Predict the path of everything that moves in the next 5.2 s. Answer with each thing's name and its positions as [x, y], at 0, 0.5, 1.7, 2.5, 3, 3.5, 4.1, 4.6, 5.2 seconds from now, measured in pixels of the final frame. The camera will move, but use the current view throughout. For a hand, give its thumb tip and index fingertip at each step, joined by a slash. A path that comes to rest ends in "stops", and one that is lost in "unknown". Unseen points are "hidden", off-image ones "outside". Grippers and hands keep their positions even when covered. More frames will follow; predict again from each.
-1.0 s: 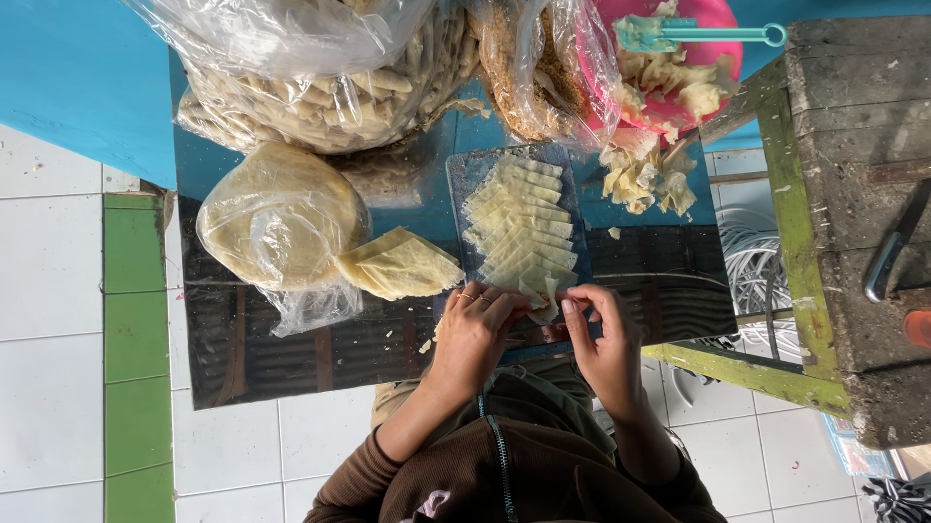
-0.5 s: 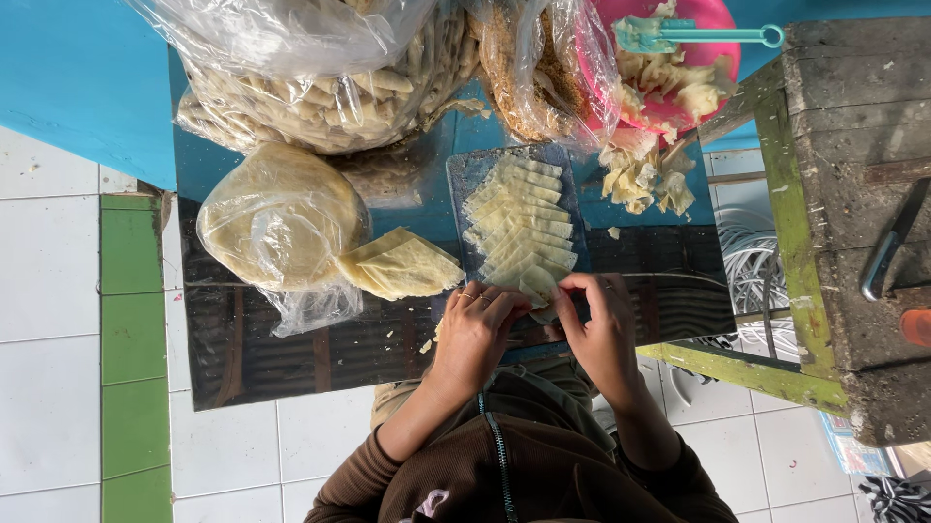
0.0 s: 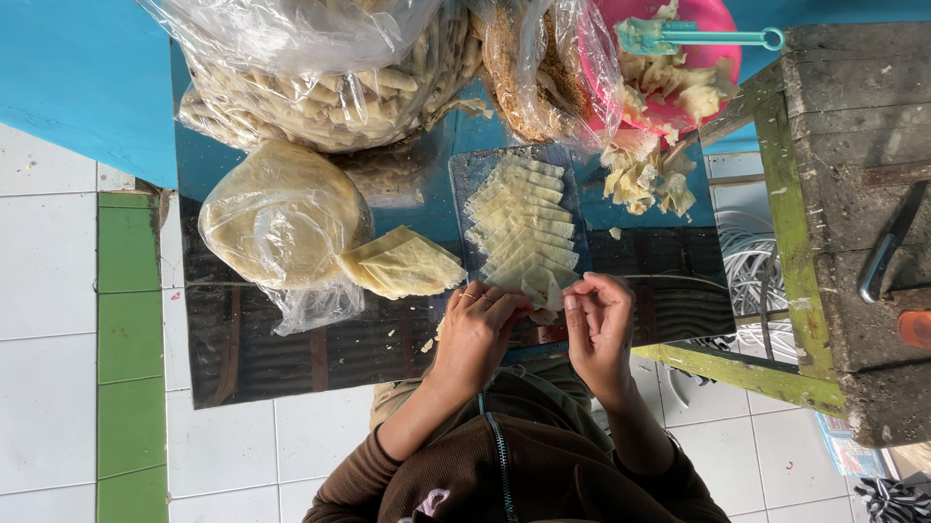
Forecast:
small pale spring roll (wrapper with filling): [541, 301] [535, 301] [534, 296] [535, 283] [529, 278] [880, 238] hidden hidden hidden
left hand: [520, 316]/[525, 307] [520, 306]/[520, 301] [519, 292]/[521, 284] [526, 266]/[515, 260] [514, 273]/[507, 260] [519, 292]/[507, 273] [486, 314]/[479, 300] [572, 400]/[591, 384] [605, 419]/[611, 353]
right hand: [568, 302]/[587, 276] [551, 314]/[569, 288] [549, 291]/[551, 285] [547, 278]/[545, 269] [561, 278]/[540, 261] [774, 262]/[810, 231] [445, 63]/outside [770, 250]/[821, 235] [725, 214]/[786, 209]

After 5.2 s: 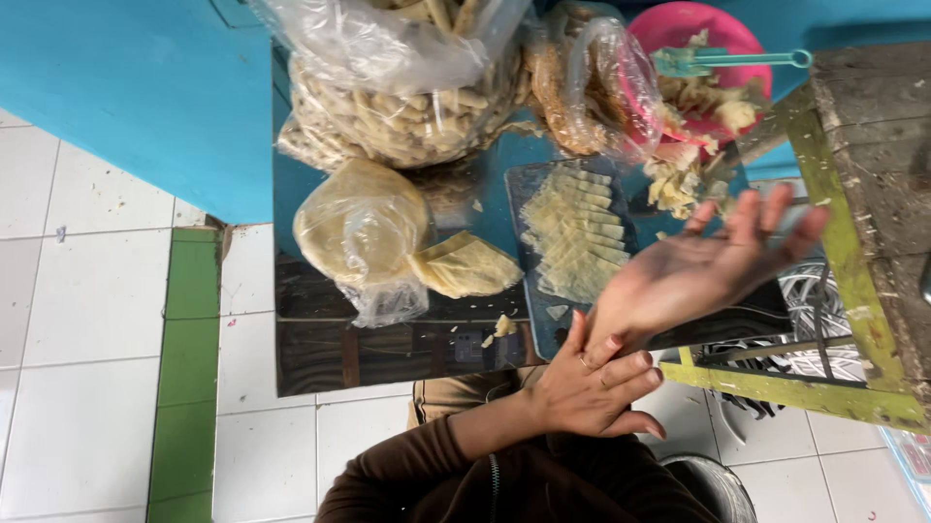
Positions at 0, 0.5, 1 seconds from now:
left hand: [655, 438]/[658, 366] [611, 455]/[571, 381] [633, 438]/[611, 418]
right hand: [765, 222]/[826, 217] [720, 260]/[794, 236] [816, 295]/[930, 316]

